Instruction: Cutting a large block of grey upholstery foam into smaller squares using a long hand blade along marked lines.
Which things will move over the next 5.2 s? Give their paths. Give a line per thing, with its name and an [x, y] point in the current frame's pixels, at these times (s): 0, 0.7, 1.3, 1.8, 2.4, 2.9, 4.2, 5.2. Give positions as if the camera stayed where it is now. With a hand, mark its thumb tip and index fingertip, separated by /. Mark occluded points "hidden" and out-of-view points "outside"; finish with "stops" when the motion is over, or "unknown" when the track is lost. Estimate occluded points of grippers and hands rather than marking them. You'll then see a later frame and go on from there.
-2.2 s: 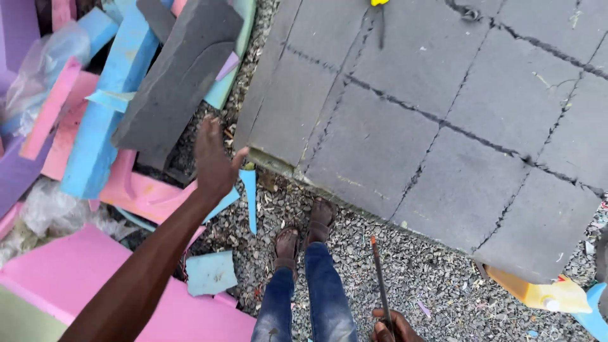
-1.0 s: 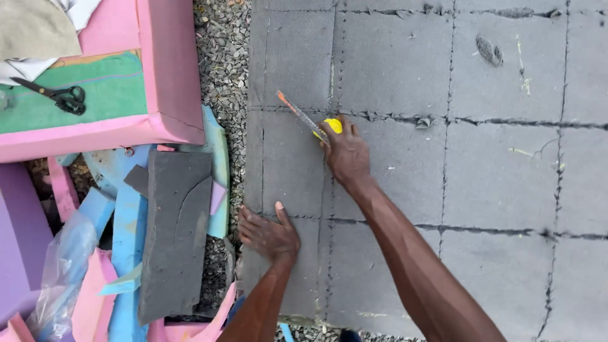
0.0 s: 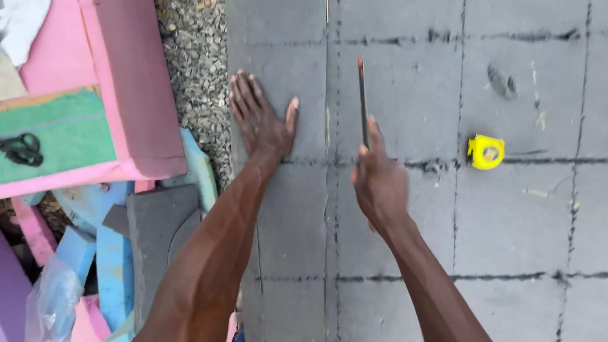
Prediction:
long hacksaw blade with orange tip: [366, 138] outside outside outside [340, 0] [336, 64] [338, 147] [337, 204]
left hand: [294, 96]/[247, 72] [292, 96]/[246, 71] [292, 98]/[245, 72] [293, 98]/[247, 73] [294, 96]/[248, 71] [292, 97]/[246, 72] [294, 128]/[269, 100] [314, 209]/[306, 175]
right hand: [354, 150]/[369, 118] outside outside outside [346, 6]/outside [340, 67]/[338, 40] [340, 152]/[340, 130] [335, 218]/[339, 194]

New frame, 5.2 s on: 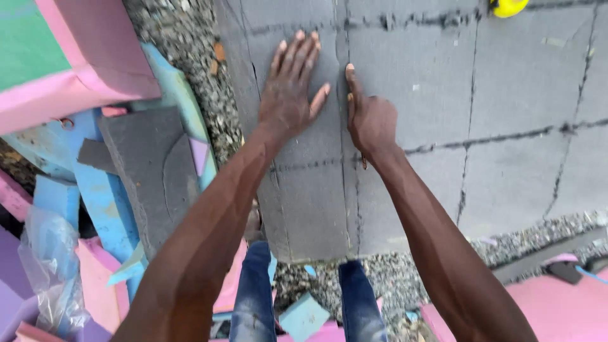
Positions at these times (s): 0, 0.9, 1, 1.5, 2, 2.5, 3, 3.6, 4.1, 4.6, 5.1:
long hacksaw blade with orange tip: [351, 81] [352, 157] [353, 191] [359, 228] [356, 236] [358, 272] [354, 310] [370, 209] outside outside outside
left hand: [329, 83]/[317, 41] [338, 205]/[335, 174] [339, 206]/[335, 175] [339, 208]/[334, 178] [340, 207]/[335, 180] [318, 224]/[323, 177] [323, 225]/[320, 172] [321, 219]/[320, 178] outside outside outside
right hand: [349, 98]/[352, 69] [353, 176]/[349, 153] [355, 209]/[353, 187] [360, 241]/[358, 219] [359, 253]/[360, 232] [354, 288]/[361, 279] [359, 317]/[361, 300] [368, 225]/[367, 225] outside outside outside

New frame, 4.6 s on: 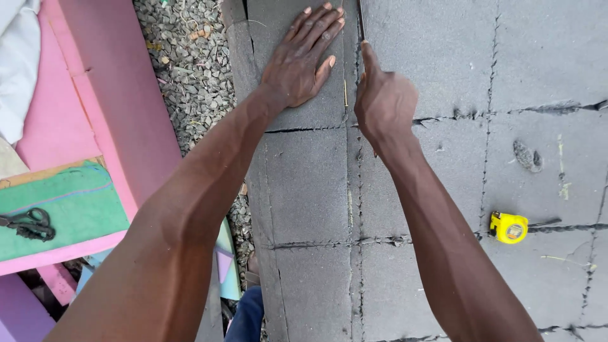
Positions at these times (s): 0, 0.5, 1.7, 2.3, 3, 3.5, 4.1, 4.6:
long hacksaw blade with orange tip: [364, 52] [360, 52] [365, 252] [354, 314] outside outside outside outside
left hand: [338, 55]/[344, 16] [340, 54]/[337, 21] [338, 104]/[336, 91] outside [301, 335]/[302, 328] outside/[302, 332] outside/[296, 335] outside
right hand: [370, 73]/[374, 40] [356, 65]/[359, 54] [368, 285]/[366, 255] outside/[359, 333] outside outside outside outside

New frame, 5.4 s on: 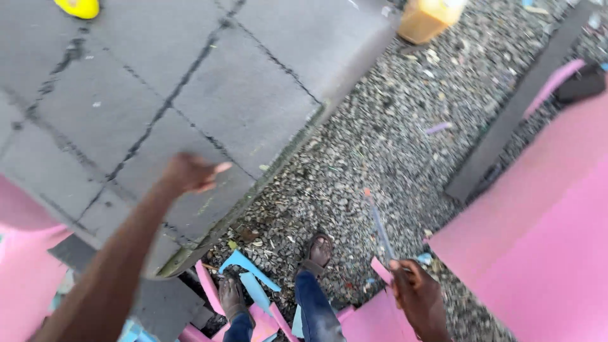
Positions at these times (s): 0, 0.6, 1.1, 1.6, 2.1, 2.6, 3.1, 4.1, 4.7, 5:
long hacksaw blade with orange tip: [388, 249] [276, 90] [240, 31] stops
left hand: [214, 179]/[213, 172] [267, 130]/[250, 145] [267, 134]/[255, 150] [266, 139]/[273, 150] [251, 138]/[263, 143] [315, 175]/[310, 174] [280, 186]/[277, 197] [275, 180]/[278, 193] [293, 171]/[296, 172] [293, 168]/[297, 174]
right hand: [391, 264]/[387, 270] [274, 93]/[280, 109] [219, 102]/[227, 96] [211, 107]/[221, 100] [216, 109]/[222, 101] [234, 145]/[237, 133] [260, 185]/[258, 175] [264, 183]/[262, 174] [272, 152]/[272, 141] [282, 161]/[280, 155]

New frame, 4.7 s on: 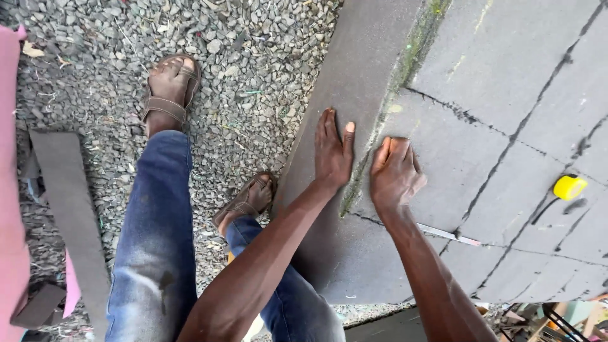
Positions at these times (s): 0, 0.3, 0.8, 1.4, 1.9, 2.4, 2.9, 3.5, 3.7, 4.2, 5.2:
left hand: [352, 125]/[335, 111] [352, 126]/[334, 110] [340, 130]/[324, 117] [338, 145]/[318, 134] [355, 209]/[336, 216] [344, 205]/[333, 214] [341, 200]/[332, 202] [403, 3]/[386, 37] [396, 8]/[393, 30] [389, 10]/[387, 31] [371, 35]/[372, 55]
right hand: [387, 140]/[389, 153] [374, 135]/[379, 142] [378, 145]/[384, 152] [362, 165]/[370, 166] [364, 207]/[362, 207] [354, 201]/[355, 195] [357, 197]/[359, 197] [471, 9]/[462, 30] [458, 13]/[451, 30] [426, 36]/[448, 26] [410, 94]/[413, 96]

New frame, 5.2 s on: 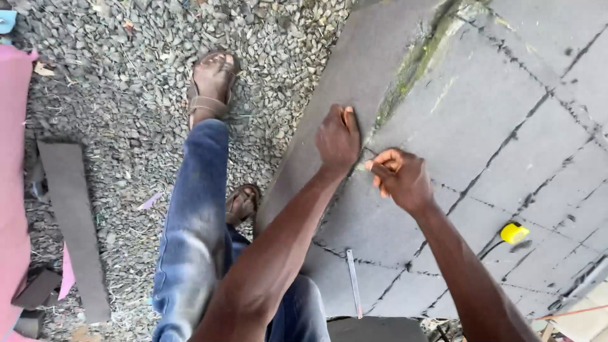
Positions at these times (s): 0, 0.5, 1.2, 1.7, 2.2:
left hand: [346, 108]/[346, 122] [345, 107]/[344, 118] [374, 68]/[367, 93] [377, 69]/[377, 92] [378, 66]/[378, 87]
right hand: [372, 166]/[374, 167] [374, 165]/[373, 165] [413, 112]/[405, 126] [398, 104]/[391, 118] [399, 129]/[394, 139]

